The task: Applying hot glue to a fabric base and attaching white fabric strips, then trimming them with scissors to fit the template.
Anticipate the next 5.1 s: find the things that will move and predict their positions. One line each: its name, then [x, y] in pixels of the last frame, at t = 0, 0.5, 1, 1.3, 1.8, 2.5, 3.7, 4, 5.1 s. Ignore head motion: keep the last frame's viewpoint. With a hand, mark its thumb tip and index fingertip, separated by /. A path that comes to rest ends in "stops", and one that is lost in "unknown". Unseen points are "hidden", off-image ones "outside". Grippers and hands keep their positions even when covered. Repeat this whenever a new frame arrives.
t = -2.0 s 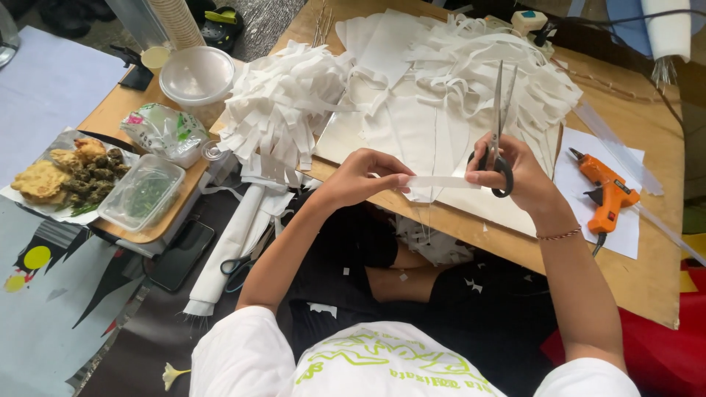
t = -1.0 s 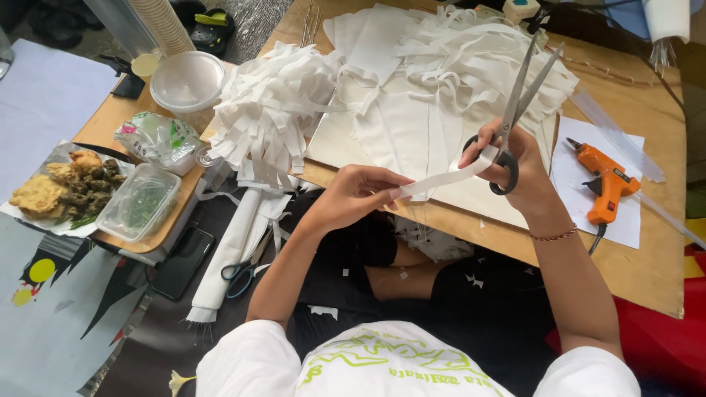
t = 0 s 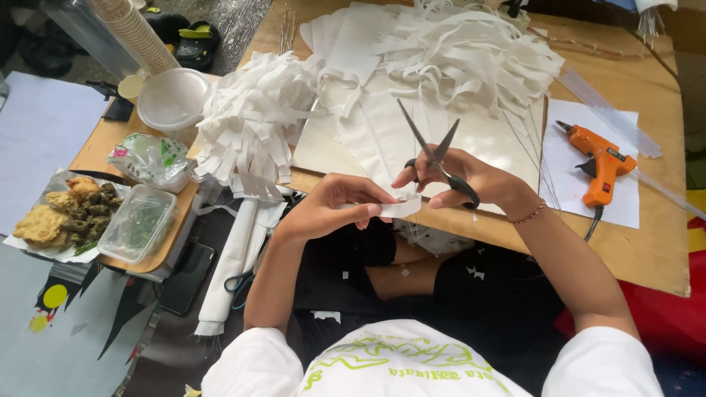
black-handled scissors: [435, 163] [469, 152] [506, 64] [455, 39] [412, 65] [459, 106] [495, 241] [497, 241] [494, 251]
white fabric strip: [402, 207] [407, 193] [427, 145] [431, 131] [423, 137] [445, 152] [502, 228] [504, 227] [482, 239]
left hand: [377, 210]/[390, 202] [357, 202]/[371, 191] [383, 203]/[386, 189] [411, 193]/[401, 183] [419, 195]/[409, 181] [401, 198]/[367, 128] [501, 234]/[485, 254] [502, 237]/[486, 258] [480, 242]/[470, 243]
right hand: [432, 207]/[424, 181] [451, 195]/[456, 175] [467, 104]/[487, 85] [455, 74]/[455, 55] [428, 83]/[421, 74] [449, 145]/[452, 118] [472, 276]/[473, 223] [478, 280]/[476, 233] [467, 286]/[473, 262]

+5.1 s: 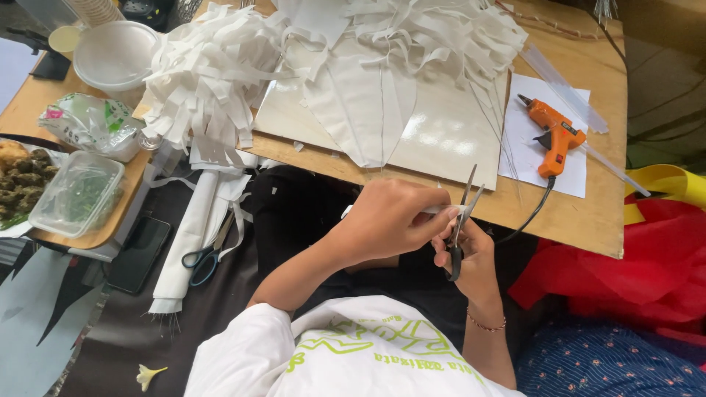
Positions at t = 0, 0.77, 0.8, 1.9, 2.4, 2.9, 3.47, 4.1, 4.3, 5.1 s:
black-handled scissors: [460, 224] [451, 227] [451, 227] [477, 142] [455, 147] [447, 140] stops
white fabric strip: [450, 210] [435, 200] [435, 200] [373, 162] [326, 152] [286, 77] [297, 77] stops
left hand: [448, 214]/[438, 215] [430, 204]/[430, 198] [430, 204]/[430, 197] [394, 162]/[389, 162] [346, 144]/[343, 141] [337, 60]/[335, 52] [373, 124]/[376, 104] [380, 130]/[378, 103] [381, 133]/[379, 103] [380, 136]/[381, 105]
right hand: [432, 259]/[438, 236] [423, 260]/[440, 241] [423, 260]/[440, 241] [489, 174]/[499, 143] [472, 170]/[473, 149] [382, 135]/[384, 110] [376, 136]/[380, 115] [382, 137]/[382, 117] [380, 139]/[382, 115] [393, 26]/[391, 19]

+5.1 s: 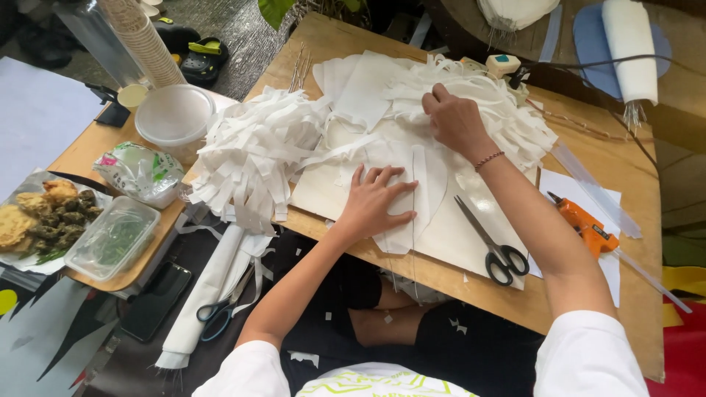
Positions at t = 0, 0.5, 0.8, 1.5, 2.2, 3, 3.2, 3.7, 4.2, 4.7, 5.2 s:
white fabric strip: [340, 151] [340, 151] [347, 146] [365, 129] stops
orange hot glue gun: [586, 227] [586, 227] [586, 227] [586, 227] [586, 227] [585, 235] [598, 235] [596, 197] [486, 156] [466, 152] [458, 151]
right hand: [432, 116]/[430, 111] [374, 106]/[373, 102] [371, 142]/[370, 135] [404, 130]/[400, 108] [576, 224]/[599, 235] [585, 252]/[597, 268] [605, 255]/[602, 255] [596, 225]/[588, 193] [484, 172]/[500, 158] [468, 171]/[483, 156] [460, 169]/[479, 150]

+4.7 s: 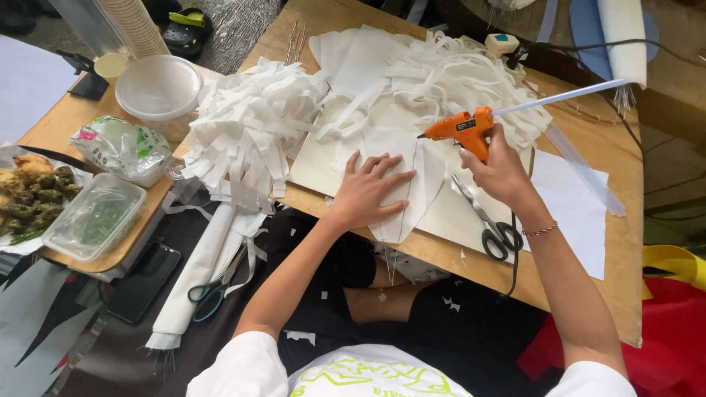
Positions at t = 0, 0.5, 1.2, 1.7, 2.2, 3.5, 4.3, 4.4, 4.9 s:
orange hot glue gun: [467, 130] [460, 129] [458, 129] [454, 132] [453, 133] [591, 151] [593, 215] [590, 216] [583, 220]
right hand: [464, 151]/[479, 136] [456, 148]/[476, 130] [455, 150]/[475, 131] [452, 152]/[471, 132] [452, 154]/[472, 132] [588, 170]/[581, 161] [583, 228]/[581, 249] [581, 227]/[581, 250] [574, 225]/[591, 244]

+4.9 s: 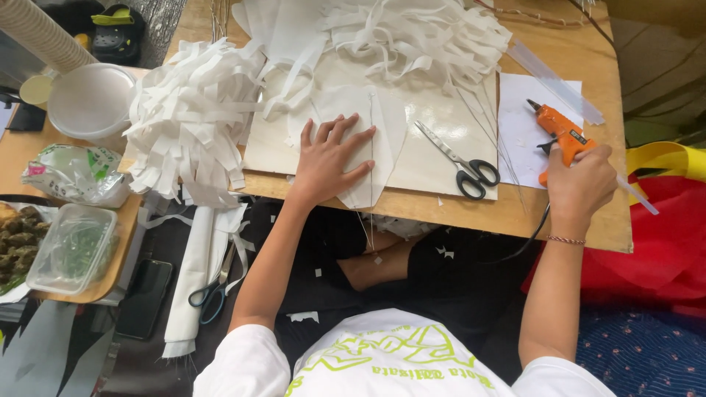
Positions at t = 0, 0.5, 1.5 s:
orange hot glue gun: [563, 137] [552, 125] [563, 147]
right hand: [557, 144]/[577, 160] [539, 135]/[554, 138] [317, 19]/[309, 15]

